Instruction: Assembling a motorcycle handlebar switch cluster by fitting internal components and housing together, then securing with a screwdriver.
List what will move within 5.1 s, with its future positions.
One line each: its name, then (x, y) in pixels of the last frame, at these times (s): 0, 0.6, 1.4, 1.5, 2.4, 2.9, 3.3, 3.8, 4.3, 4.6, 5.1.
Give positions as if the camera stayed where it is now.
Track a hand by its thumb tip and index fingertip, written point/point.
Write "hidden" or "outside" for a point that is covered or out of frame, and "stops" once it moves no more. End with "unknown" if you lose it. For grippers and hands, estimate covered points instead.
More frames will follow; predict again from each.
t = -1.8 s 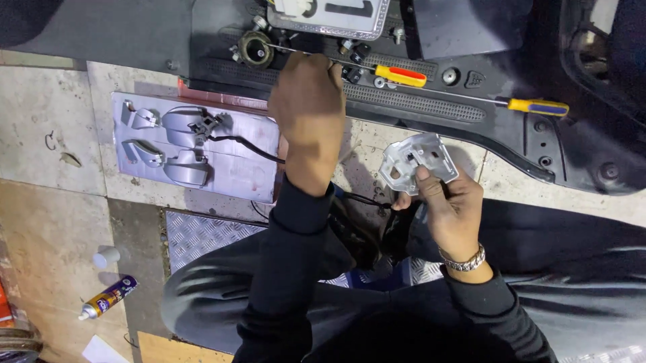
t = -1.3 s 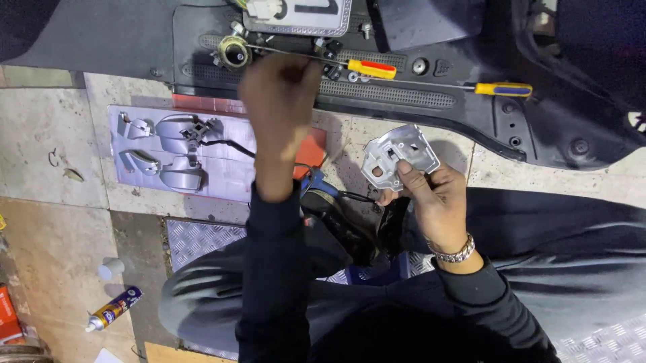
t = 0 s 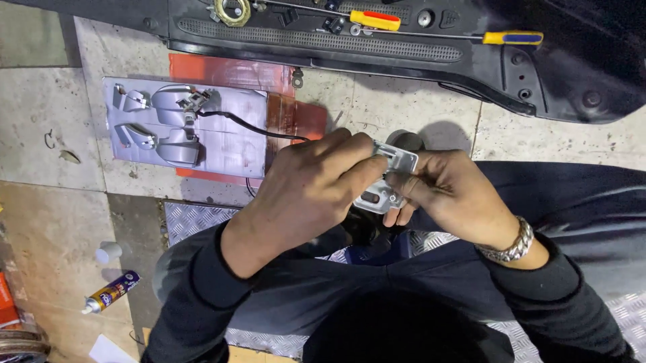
silver switch housing: (389, 176) (377, 191) (370, 210) (369, 211) (354, 203) (348, 200) (341, 199) (357, 192) (369, 204) (376, 204) (352, 201)
small silver screw: hidden hidden hidden hidden hidden hidden hidden (314, 221) (312, 249) (312, 246) (319, 217)
left hand: (366, 167)/(376, 158) (348, 183)/(371, 167) (345, 218)/(348, 213) (348, 217)/(345, 218) (346, 223)/(330, 205) (350, 220)/(330, 199) (349, 214)/(325, 202) (322, 231)/(303, 220) (320, 260)/(301, 254) (317, 261)/(302, 255) (317, 237)/(308, 216)
right hand: (398, 187)/(388, 194) (390, 201)/(382, 211) (386, 229)/(378, 227) (387, 231)/(377, 228) (362, 223)/(356, 199) (357, 215)/(356, 185) (349, 216)/(348, 188) (363, 206)/(351, 189) (365, 213)/(356, 198) (372, 216)/(366, 182) (352, 213)/(350, 196)

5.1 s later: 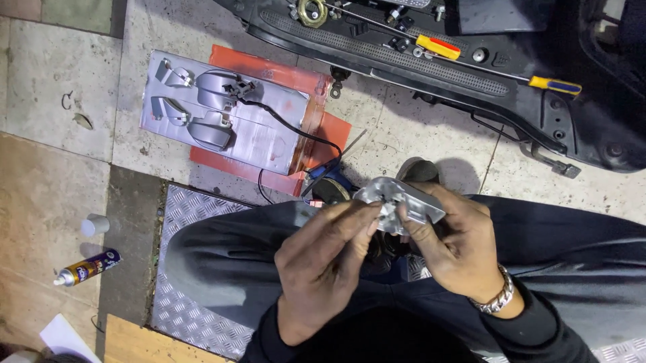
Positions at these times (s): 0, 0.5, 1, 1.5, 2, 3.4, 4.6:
silver switch housing: (400, 203) (397, 201) (387, 202) (385, 203) (386, 204) (386, 205) (539, 170)
long yellow and blue screwdriver: (536, 82) (536, 82) (536, 82) (536, 82) (536, 82) (536, 82) (536, 99)
left hand: (370, 229)/(372, 205) (373, 210)/(384, 197) (368, 206)/(373, 200) (365, 206)/(365, 209) (368, 216)/(382, 204) (362, 209)/(354, 184) (481, 79)/(488, 74)
right hand: (398, 215)/(398, 199) (410, 210)/(399, 208) (404, 214)/(394, 206) (403, 216)/(394, 209) (404, 215)/(393, 216) (396, 213)/(387, 218) (535, 188)/(522, 183)

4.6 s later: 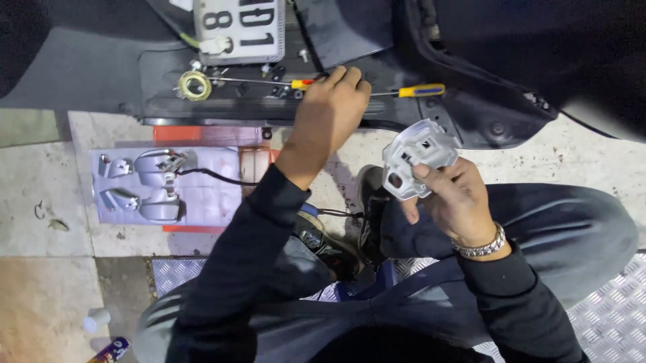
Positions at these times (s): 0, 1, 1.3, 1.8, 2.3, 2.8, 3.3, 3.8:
silver switch housing: (418, 157) (409, 190) (419, 166) (382, 125) (382, 181) (385, 189) (359, 188) (352, 178)
long yellow and blue screwdriver: (405, 92) (198, 168) (171, 120) (60, 160) (95, 341) (116, 347) (108, 268) (77, 174)
small silver screw: hidden (371, 189) (330, 118) (327, 150) (324, 190) (318, 186) (313, 182) (308, 178)
left hand: (353, 89)/(356, 83) (323, 201)/(297, 181) (282, 126)/(264, 117) (256, 162)/(221, 155) (313, 224)/(291, 240) (323, 229)/(287, 235) (291, 210)/(291, 203) (275, 182)/(254, 171)
right hand: (420, 175)/(409, 173) (411, 204)/(397, 197) (421, 184)/(437, 203) (375, 141)/(378, 150) (371, 195)/(373, 152) (376, 201)/(373, 164) (359, 200)/(347, 172) (361, 188)/(358, 199)

